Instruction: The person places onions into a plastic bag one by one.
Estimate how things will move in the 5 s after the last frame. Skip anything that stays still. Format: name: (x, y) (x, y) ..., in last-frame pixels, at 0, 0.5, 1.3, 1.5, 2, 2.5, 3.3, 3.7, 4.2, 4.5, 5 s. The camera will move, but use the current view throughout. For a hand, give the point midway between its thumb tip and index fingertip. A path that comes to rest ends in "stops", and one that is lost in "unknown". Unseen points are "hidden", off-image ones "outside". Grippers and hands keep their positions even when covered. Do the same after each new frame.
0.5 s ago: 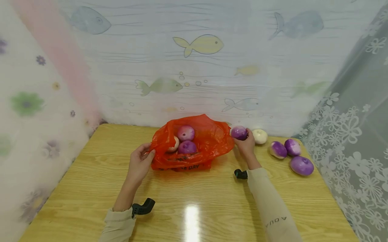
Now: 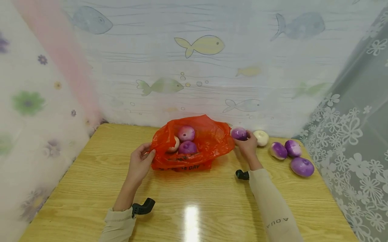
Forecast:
purple onion: (239, 134) (239, 136) (239, 138) (239, 138) (247, 134) (245, 132) (205, 142) (191, 143) (180, 146) stops
right hand: (238, 134) (239, 135) (237, 138) (237, 137) (246, 134) (243, 132) (203, 142) (190, 142) (178, 145) stops

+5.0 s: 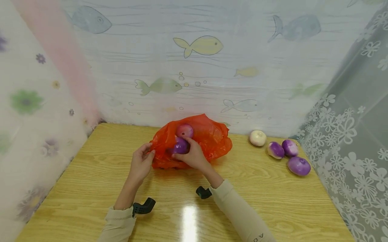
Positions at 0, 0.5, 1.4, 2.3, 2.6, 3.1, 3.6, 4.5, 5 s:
purple onion: (180, 146) (180, 143) (174, 152) stops
right hand: (176, 145) (175, 142) (174, 148) (178, 149) (185, 146) (222, 152) (267, 157) (306, 168) (301, 164)

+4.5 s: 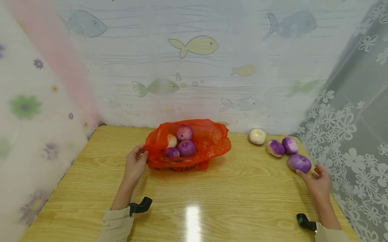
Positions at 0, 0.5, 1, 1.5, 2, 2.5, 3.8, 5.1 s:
large purple onion: (299, 163) (299, 163) (298, 163) (298, 163) (291, 161) (266, 164) (211, 160) (198, 134)
right hand: (307, 166) (302, 162) (297, 162) (299, 161) (290, 161) (265, 164) (211, 160) (198, 134)

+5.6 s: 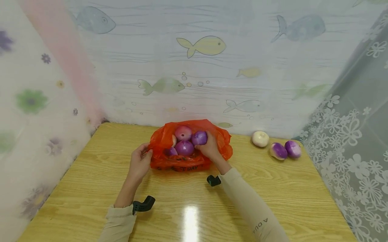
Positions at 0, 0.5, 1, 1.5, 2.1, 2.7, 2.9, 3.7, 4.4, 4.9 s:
right hand: (199, 138) (200, 138) (200, 137) (199, 136) (219, 129) (272, 132) (287, 136) (301, 146) (293, 148) (293, 149)

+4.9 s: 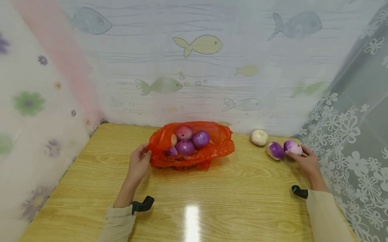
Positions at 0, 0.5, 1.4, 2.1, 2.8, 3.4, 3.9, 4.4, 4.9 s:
purple and white onion: (293, 149) (292, 148) (283, 147) (249, 141) (198, 134) (195, 140) (198, 142) stops
right hand: (292, 148) (293, 148) (281, 147) (248, 141) (197, 134) (192, 139) (196, 140) (194, 145) (195, 144)

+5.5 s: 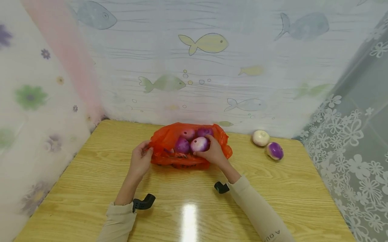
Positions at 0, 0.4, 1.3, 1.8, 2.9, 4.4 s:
purple onion with cream base: (275, 151) (275, 151) (275, 151) (275, 151) (275, 151) (230, 142)
right hand: (198, 143) (201, 143) (236, 141) (267, 148) (276, 150) (228, 143)

